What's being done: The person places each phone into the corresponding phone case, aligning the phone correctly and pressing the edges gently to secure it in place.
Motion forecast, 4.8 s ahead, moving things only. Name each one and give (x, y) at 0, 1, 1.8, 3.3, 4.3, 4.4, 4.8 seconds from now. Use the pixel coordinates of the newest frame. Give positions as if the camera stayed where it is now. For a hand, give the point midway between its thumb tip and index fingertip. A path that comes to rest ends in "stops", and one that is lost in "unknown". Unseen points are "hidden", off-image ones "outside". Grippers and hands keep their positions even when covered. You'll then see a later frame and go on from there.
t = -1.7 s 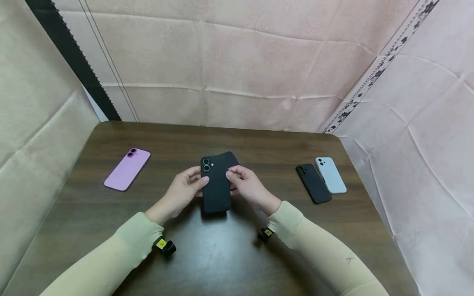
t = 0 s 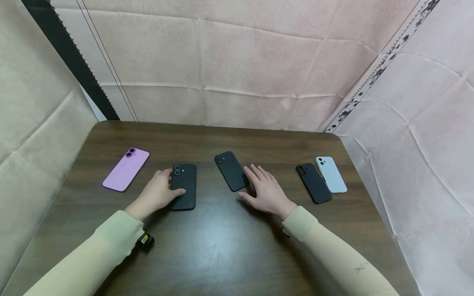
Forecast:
phone in black case with silver-ringed lenses: (184, 187) (180, 176) stops
purple phone: (126, 169) (126, 169) (126, 170) (137, 176) (182, 178) (188, 182) (203, 190)
left hand: (176, 179) (164, 171) (121, 171) (131, 178) (177, 180) (181, 184) (196, 191)
right hand: (241, 181) (239, 182) (237, 181) (234, 179) (232, 176) stops

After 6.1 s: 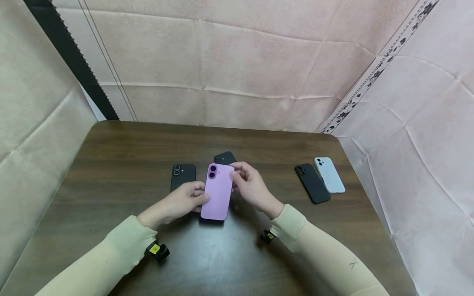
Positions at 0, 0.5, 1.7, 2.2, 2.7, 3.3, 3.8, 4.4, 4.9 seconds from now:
purple phone: (217, 192) (221, 192) (211, 173) (211, 174) (209, 177) (206, 181) stops
left hand: (210, 194) (217, 201) (204, 172) (204, 168) (205, 171) (201, 174) (203, 178) stops
right hand: (227, 171) (228, 168) (224, 179) (221, 184) (222, 184) (245, 178) (268, 174) (295, 171) (299, 174)

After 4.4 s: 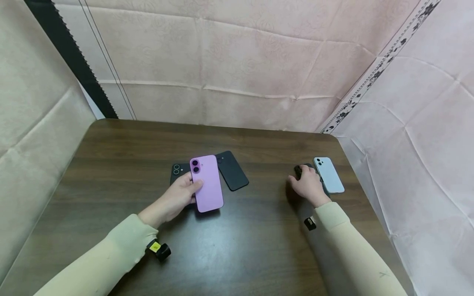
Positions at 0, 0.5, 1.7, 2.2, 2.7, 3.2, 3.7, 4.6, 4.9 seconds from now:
black phone case: (307, 174) (308, 177) (295, 182) (295, 181) (293, 181) (289, 183) (286, 191) (271, 188) (263, 188)
right hand: (294, 171) (298, 174) (294, 177) (294, 177) (292, 176) (288, 177) (284, 177) (270, 172) (264, 171)

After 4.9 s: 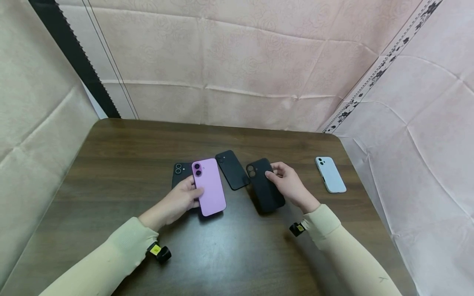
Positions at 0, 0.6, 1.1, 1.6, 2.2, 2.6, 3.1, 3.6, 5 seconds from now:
purple phone: (209, 187) (211, 186) (213, 186) (215, 187) (214, 187) (211, 187) (214, 188) (218, 190) (222, 193)
black phone case: (265, 186) (251, 184) (240, 183) (238, 182) (229, 187) (224, 187) (223, 188) (221, 191) (223, 194)
left hand: (204, 182) (205, 179) (207, 182) (208, 181) (214, 181) (216, 184) (218, 184) (217, 185) (220, 188)
right hand: (265, 171) (252, 169) (242, 169) (240, 168) (234, 173) (230, 174) (230, 174) stops

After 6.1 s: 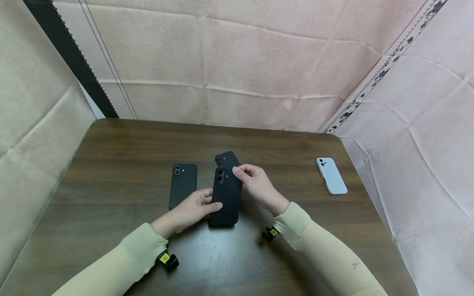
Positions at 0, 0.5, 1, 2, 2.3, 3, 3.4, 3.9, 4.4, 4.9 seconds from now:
left hand: (221, 196) (224, 201) (227, 205) (228, 206) (227, 208) (229, 206) (229, 206) (228, 206) (230, 200) (228, 197)
right hand: (231, 172) (230, 172) (229, 174) (227, 174) (226, 177) (228, 177) (227, 182) (227, 180) (233, 174) (233, 171)

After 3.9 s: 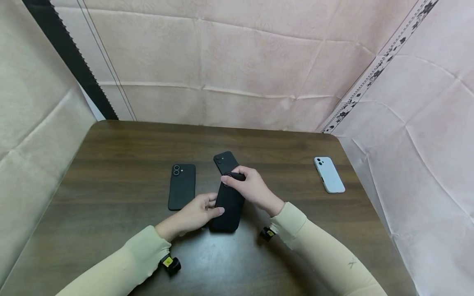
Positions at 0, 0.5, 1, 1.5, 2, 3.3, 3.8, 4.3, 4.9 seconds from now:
purple phone: (227, 201) (231, 197) (230, 194) (226, 188) (224, 189) (228, 184) stops
black phone case: (227, 201) (231, 197) (230, 194) (226, 188) (224, 189) (228, 184) stops
left hand: (226, 204) (228, 198) (225, 195) (222, 192) (220, 188) (223, 196) (223, 198) stops
right hand: (225, 179) (230, 173) (230, 169) (232, 172) (231, 173) (234, 169) stops

